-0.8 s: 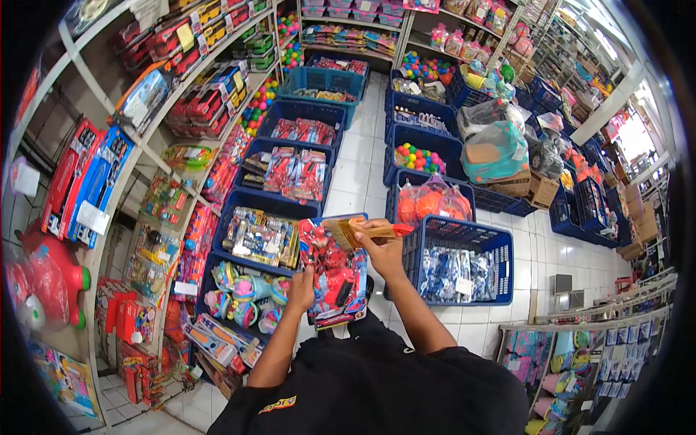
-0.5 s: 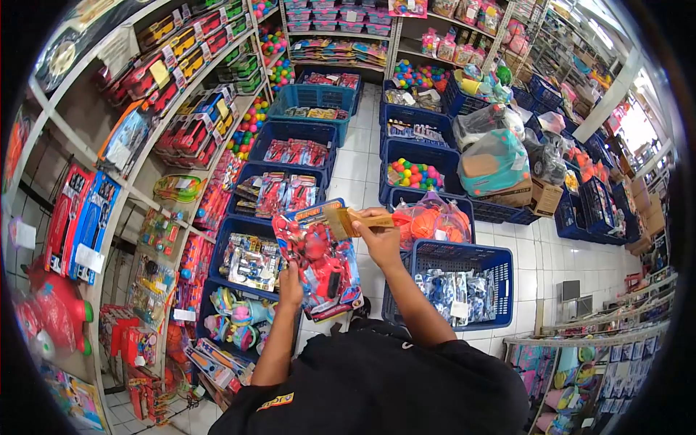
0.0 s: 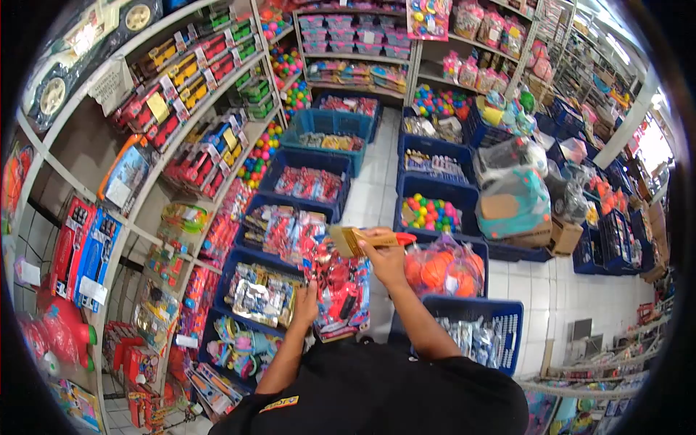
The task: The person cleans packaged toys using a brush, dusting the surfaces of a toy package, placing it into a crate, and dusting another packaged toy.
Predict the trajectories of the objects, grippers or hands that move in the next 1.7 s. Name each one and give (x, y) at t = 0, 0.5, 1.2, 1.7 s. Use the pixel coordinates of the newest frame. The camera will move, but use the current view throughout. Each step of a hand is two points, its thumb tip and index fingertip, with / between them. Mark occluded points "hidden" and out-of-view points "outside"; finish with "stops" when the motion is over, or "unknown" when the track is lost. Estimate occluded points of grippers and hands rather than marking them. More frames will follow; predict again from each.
red robot toy blister package: (337, 285) (343, 184) (326, 148) (314, 123)
wooden paintbrush with red-tipped handle: (369, 240) (379, 138) (356, 115) (348, 102)
left hand: (312, 281)/(314, 299) (322, 181)/(324, 200) (308, 146)/(316, 153) (299, 126)/(305, 130)
right hand: (361, 242)/(369, 233) (371, 141)/(378, 135) (351, 116)/(355, 112) (344, 103)/(346, 100)

